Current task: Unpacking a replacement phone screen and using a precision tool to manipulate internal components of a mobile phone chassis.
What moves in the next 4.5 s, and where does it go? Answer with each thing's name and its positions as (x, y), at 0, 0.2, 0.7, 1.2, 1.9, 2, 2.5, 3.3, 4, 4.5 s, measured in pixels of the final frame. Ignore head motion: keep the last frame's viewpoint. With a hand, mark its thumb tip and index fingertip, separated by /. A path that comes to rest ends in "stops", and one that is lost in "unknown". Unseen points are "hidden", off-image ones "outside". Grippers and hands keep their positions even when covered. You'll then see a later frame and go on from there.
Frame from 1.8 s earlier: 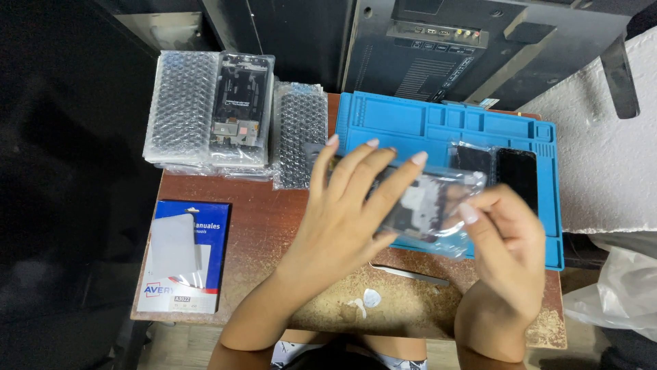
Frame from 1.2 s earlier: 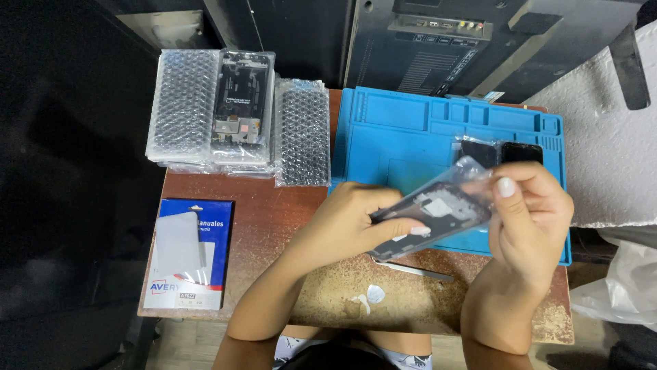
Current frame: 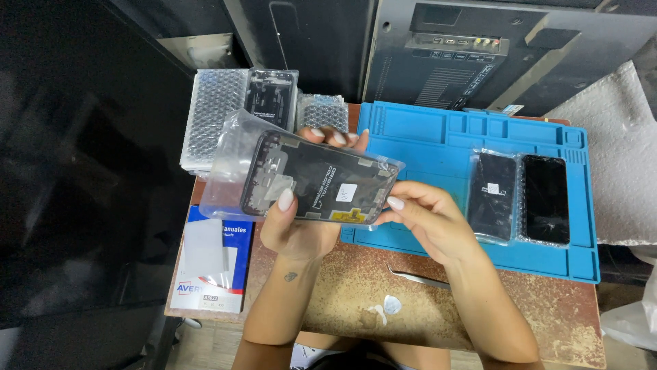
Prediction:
black phone chassis frame: (320, 182) (327, 190) (377, 271) (411, 286) (425, 285) (421, 287) (410, 292) (401, 312) (393, 312) (397, 318)
clear plastic sleeve: (304, 177) (308, 180) (346, 247) (318, 272) (322, 231) (325, 231) (336, 234) stops
left hand: (291, 198)/(317, 141) (296, 210)/(328, 146) (302, 280)/(328, 229) (266, 272)/(276, 278) (296, 254)/(279, 237) (305, 254)/(268, 232) (361, 302)/(364, 277) (355, 300)/(355, 304) (354, 308)/(354, 300) (355, 318)/(365, 295)
right hand: (393, 204)/(380, 194) (392, 209)/(387, 208) (433, 285)/(427, 267) (468, 285)/(460, 289) (478, 281)/(472, 282) (471, 281)/(465, 283) (464, 287)/(459, 292) (448, 325)/(446, 309) (439, 327)/(437, 302) (438, 325)/(436, 298)

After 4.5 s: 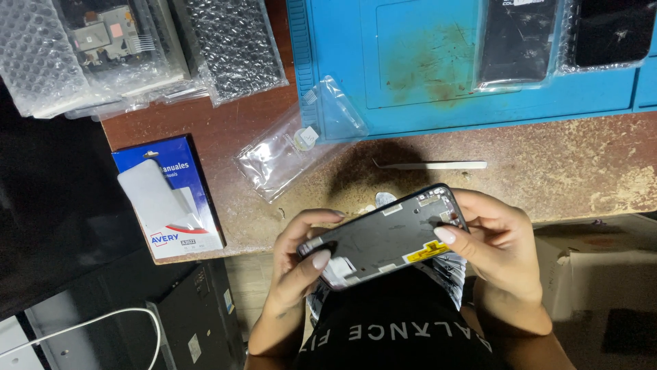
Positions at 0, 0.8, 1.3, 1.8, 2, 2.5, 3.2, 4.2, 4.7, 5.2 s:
black phone chassis frame: (382, 238) (363, 236) (238, 201) (238, 259) (249, 256) (268, 244) (308, 231) (325, 236) (322, 236) (311, 235)
tiny black rectangular component: hidden hidden (378, 212) (377, 213) (378, 208) (385, 197) (391, 181) (407, 207) (402, 198) (396, 183)
left hand: (325, 256)/(337, 220) (375, 230)/(369, 203) (215, 198)/(228, 184) (232, 250)/(238, 257) (246, 239)/(254, 252) (231, 208)/(284, 189) (317, 199)/(365, 206) (351, 206)/(375, 219) (325, 209)/(367, 220) (298, 204)/(337, 196)
right hand: (438, 232)/(435, 197) (373, 224)/(369, 189) (418, 206)/(411, 188) (381, 218)/(372, 206) (384, 211)/(379, 206) (389, 198)/(389, 198) (391, 182)/(393, 181) (414, 205)/(408, 204) (410, 206)/(414, 198) (400, 183)/(393, 181)

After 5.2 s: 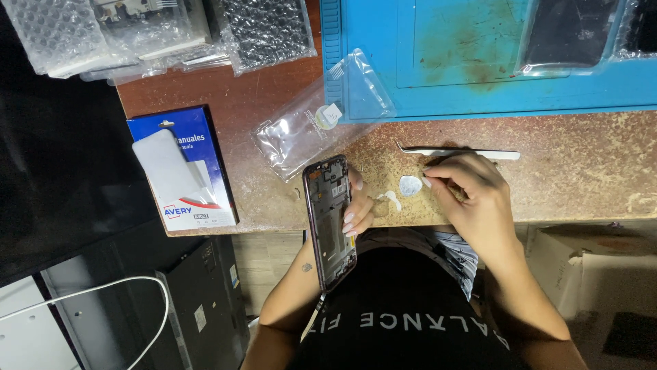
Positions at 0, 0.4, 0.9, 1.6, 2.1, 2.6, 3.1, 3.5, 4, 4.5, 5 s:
black phone chassis frame: (331, 222) (357, 211) (360, 204) (357, 204) (391, 225) (361, 210) (366, 195) (367, 193) (364, 188) stops
curved metal tweezers: (459, 152) (459, 152) (459, 152) (459, 152) (459, 152) (459, 152) (459, 154) (459, 204) (430, 230) (429, 267) (432, 272)
left hand: (318, 189)/(360, 183) (331, 173)/(344, 169) (329, 178)/(332, 168) (336, 177)/(339, 170) (383, 199)/(390, 191) (344, 175)/(354, 180) (358, 168)/(353, 183) (367, 166)/(340, 185) (367, 177)/(355, 183) (402, 271)/(405, 256) (401, 278)/(391, 269)
right hand: (427, 173)/(421, 171) (433, 171)/(428, 168) (407, 202)/(400, 202) (441, 179)/(444, 177) (415, 205)/(424, 209) (423, 188)/(421, 186) (419, 149)/(421, 148) (438, 203)/(428, 195) (430, 217)/(420, 222) (429, 254)/(418, 244) (429, 263)/(422, 254)

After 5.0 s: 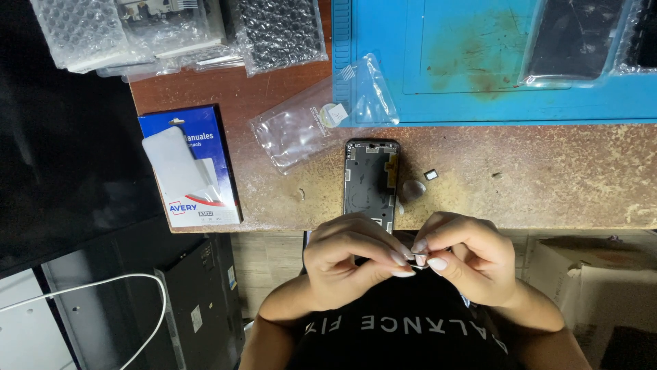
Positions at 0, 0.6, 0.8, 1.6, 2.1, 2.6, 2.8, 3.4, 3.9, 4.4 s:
curved metal tweezers: (436, 269) (433, 271) (429, 269) (423, 271) (422, 273) (425, 274) (426, 275) (495, 184) stops
left hand: (408, 272)/(398, 263) (396, 259)/(403, 253) (380, 246)/(380, 244) (407, 271)/(408, 259) (407, 273)/(408, 261) (409, 277)/(409, 261) (411, 277)/(410, 262) (389, 241)/(382, 235) (392, 240)/(387, 233) (432, 267)/(429, 264)
right hand: (435, 260)/(427, 251) (433, 264)/(421, 258) (435, 261)/(423, 253) (413, 279)/(416, 257) (412, 270)/(411, 260) (418, 271)/(417, 262) (418, 275)/(418, 263) (452, 167)/(439, 154) (443, 161)/(445, 160) (448, 162)/(443, 159)

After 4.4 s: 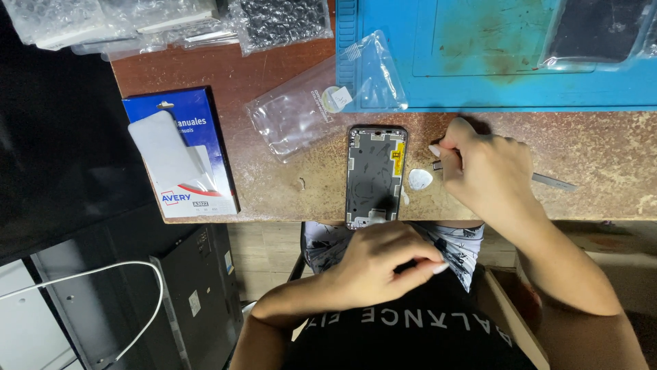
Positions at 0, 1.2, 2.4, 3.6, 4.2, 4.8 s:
curved metal tweezers: (505, 169) (514, 165) (431, 260) (437, 248) (554, 148) (553, 148)
left hand: (441, 264)/(438, 261) (441, 267)/(436, 256) (416, 253)/(419, 242) (393, 215)/(392, 216) (428, 185)/(421, 171) (433, 192)/(419, 172)
right hand: (456, 151)/(450, 147) (467, 156)/(450, 154) (438, 259)/(418, 261) (426, 234)/(418, 232) (507, 135)/(514, 116) (446, 171)/(447, 166)

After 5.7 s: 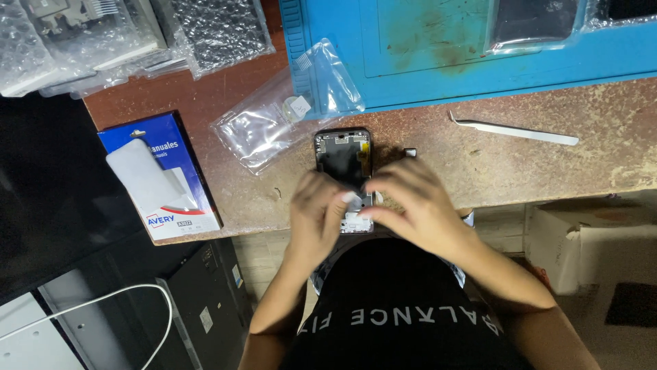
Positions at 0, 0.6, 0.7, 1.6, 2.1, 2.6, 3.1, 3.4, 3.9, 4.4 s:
black phone chassis frame: (344, 179) (344, 182) (344, 181) (335, 249) (341, 266) (346, 266) (349, 267) (346, 267) (349, 267) (351, 270)
translucent plastic pry pick: (355, 198) (370, 187) (369, 185) (377, 231) (352, 261) (368, 269) (357, 270) (357, 273) (362, 272) (363, 267)
left hand: (349, 192)/(350, 203) (331, 168)/(302, 164) (332, 166)/(303, 164) (332, 244)/(330, 219) (314, 278)/(332, 225) (321, 282)/(344, 210) (339, 293)/(350, 221) (322, 298)/(349, 225) (329, 294)/(354, 227) (331, 290)/(359, 228)
right hand: (364, 206)/(364, 191) (366, 189)/(372, 192) (363, 188)/(368, 192) (376, 243)/(386, 234) (347, 268)/(344, 272) (354, 294)/(376, 295) (352, 289)/(347, 276) (357, 284)/(352, 282) (366, 283)/(356, 285) (365, 284)/(357, 275)

